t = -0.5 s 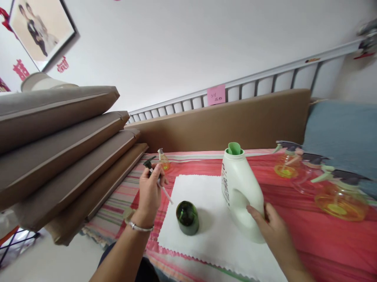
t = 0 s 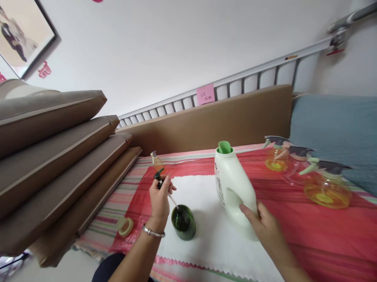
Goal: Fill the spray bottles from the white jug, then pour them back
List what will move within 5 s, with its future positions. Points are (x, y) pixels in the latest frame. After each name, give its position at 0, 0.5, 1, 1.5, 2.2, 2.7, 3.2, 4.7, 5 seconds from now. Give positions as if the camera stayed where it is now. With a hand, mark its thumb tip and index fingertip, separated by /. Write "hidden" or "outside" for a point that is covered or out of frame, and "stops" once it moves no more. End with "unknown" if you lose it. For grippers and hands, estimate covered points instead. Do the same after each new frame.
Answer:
dark green bottle: (184, 222) (184, 222) (184, 222) (187, 225) (197, 229) (200, 230) (197, 230) (196, 231) (197, 234)
black pump head with tube: (160, 178) (174, 202) (176, 203) (176, 200) (173, 203) (175, 204) (173, 201) (173, 197) (173, 201)
left hand: (169, 176)/(169, 180) (180, 202)/(182, 201) (185, 209)/(183, 204) (185, 210)/(183, 204) (190, 216)/(187, 208) (181, 208)/(180, 200) (178, 206)/(175, 196) (179, 205)/(174, 189) (178, 208)/(176, 190)
right hand: (242, 205)/(244, 204) (262, 208)/(261, 199) (270, 210)/(274, 198) (204, 231)/(202, 226) (208, 229)/(202, 214) (217, 230)/(207, 212) (213, 240)/(206, 214) (213, 235)/(202, 217) (215, 240)/(200, 220)

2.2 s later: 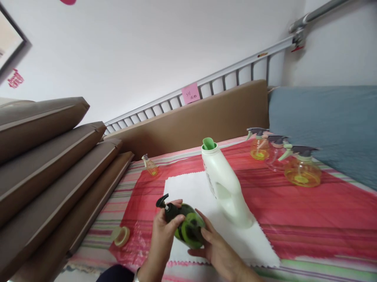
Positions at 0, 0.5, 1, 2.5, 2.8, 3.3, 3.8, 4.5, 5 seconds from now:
left hand: (183, 215)/(180, 208) (172, 209)/(172, 201) (169, 207)/(166, 198) (170, 206)/(165, 191) (168, 209)/(167, 191) (167, 209)/(166, 193) (168, 208)/(174, 198) (170, 208)/(173, 198) (170, 207)/(175, 194)
right hand: (202, 225)/(196, 211) (209, 225)/(200, 209) (205, 235)/(198, 210) (205, 231)/(195, 215) (207, 235)/(192, 217) (206, 239)/(191, 217) (209, 235)/(196, 212) stops

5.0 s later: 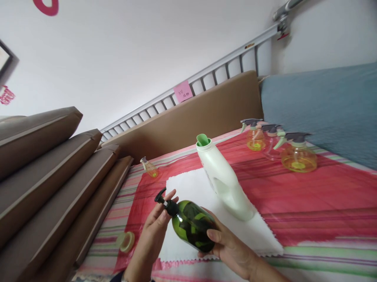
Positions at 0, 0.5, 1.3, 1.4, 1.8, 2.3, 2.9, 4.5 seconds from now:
black pump head with tube: (164, 201) (164, 204) (162, 206) (162, 206) (161, 206) (162, 208) (164, 201) (163, 207)
left hand: (168, 208)/(173, 194) (170, 211)/(170, 196) (170, 211)/(170, 204) (170, 212)/(172, 203) (170, 214)/(172, 205) (174, 219)/(176, 208) (170, 209)/(173, 200) (173, 217)/(175, 206)
right hand: (207, 230)/(198, 210) (208, 229)/(198, 209) (207, 231)/(194, 214) (207, 231)/(194, 214) (207, 231)/(194, 214) (207, 229)/(193, 219) (206, 225)/(195, 217) (208, 217)/(190, 235)

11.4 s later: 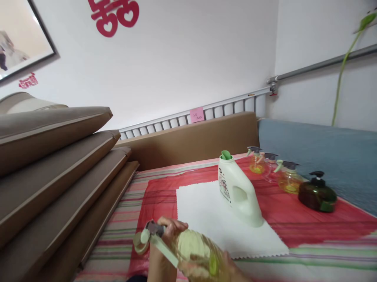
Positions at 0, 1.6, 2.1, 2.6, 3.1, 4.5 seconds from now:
white jug with green spout: (237, 190) (237, 190) (237, 190) (237, 190) (237, 190) (267, 239)
ribbed yellow spray bottle: (197, 251) (217, 241) (209, 241) (210, 237) (211, 234) (217, 234)
gray and pale green spray head: (154, 233) (108, 241) (190, 238) (203, 239) (208, 242) (217, 244)
left hand: (173, 224)/(174, 232) (129, 212)/(133, 218) (204, 229)/(196, 214) (209, 235)/(202, 220) (208, 239)/(202, 220) (209, 251)/(207, 225)
right hand: (220, 259)/(204, 237) (232, 241)/(216, 238) (224, 257)/(216, 231) (209, 258)/(206, 221) (248, 216)/(248, 207) (273, 227)/(287, 240)

